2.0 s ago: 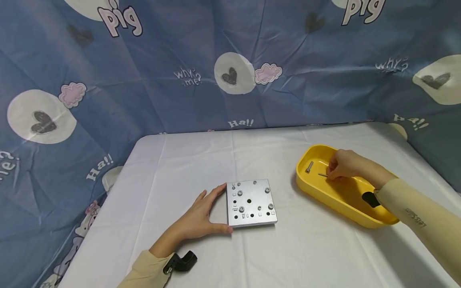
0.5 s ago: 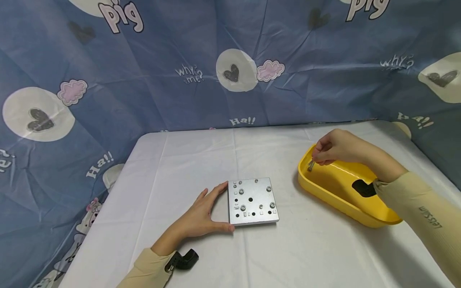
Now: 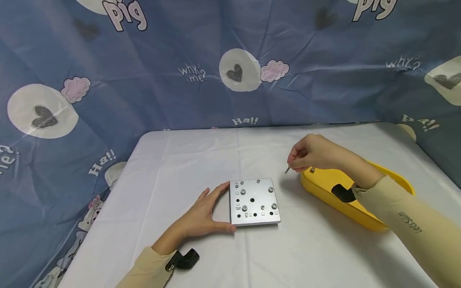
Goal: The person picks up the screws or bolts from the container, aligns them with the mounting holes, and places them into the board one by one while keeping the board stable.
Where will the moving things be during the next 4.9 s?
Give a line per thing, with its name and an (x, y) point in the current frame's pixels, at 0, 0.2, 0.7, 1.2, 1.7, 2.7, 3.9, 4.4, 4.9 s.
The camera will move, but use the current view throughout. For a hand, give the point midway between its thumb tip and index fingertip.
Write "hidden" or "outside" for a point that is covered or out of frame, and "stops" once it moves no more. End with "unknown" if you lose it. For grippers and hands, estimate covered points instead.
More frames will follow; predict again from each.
small silver screw: (287, 170) (274, 174) (251, 188) (240, 194) (238, 197) stops
right hand: (285, 167) (273, 171) (250, 184) (237, 190) stops

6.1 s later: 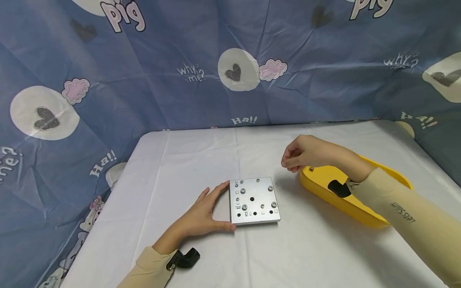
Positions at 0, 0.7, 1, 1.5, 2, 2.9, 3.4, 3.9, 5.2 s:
large silver bolt: (312, 168) (312, 168) (312, 168) hidden hidden hidden (321, 166) (328, 172) (326, 174)
right hand: (279, 167) (299, 165) (304, 163) (307, 168) (305, 170) (312, 174) (320, 173) (330, 177) (330, 179)

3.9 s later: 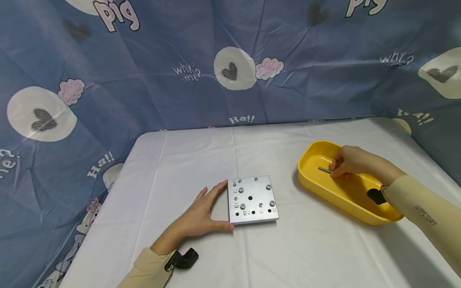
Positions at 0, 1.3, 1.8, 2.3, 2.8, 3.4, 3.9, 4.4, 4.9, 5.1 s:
large silver bolt: (326, 170) (324, 172) (324, 172) (324, 173) (324, 166) (308, 162) (297, 160) (280, 162) (265, 176) (256, 182)
right hand: (328, 175) (328, 177) (327, 177) (328, 177) (326, 172) (309, 162) (297, 160) (281, 160) (262, 169) (254, 174)

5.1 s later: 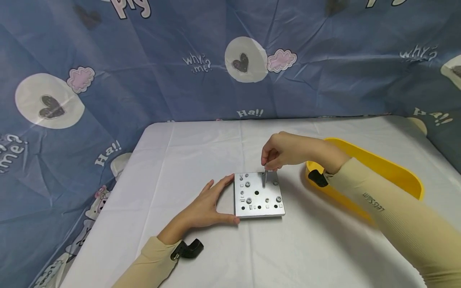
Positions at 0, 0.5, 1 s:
large silver bolt: (264, 178) (256, 184) hidden
right hand: (263, 169) (252, 178) unknown

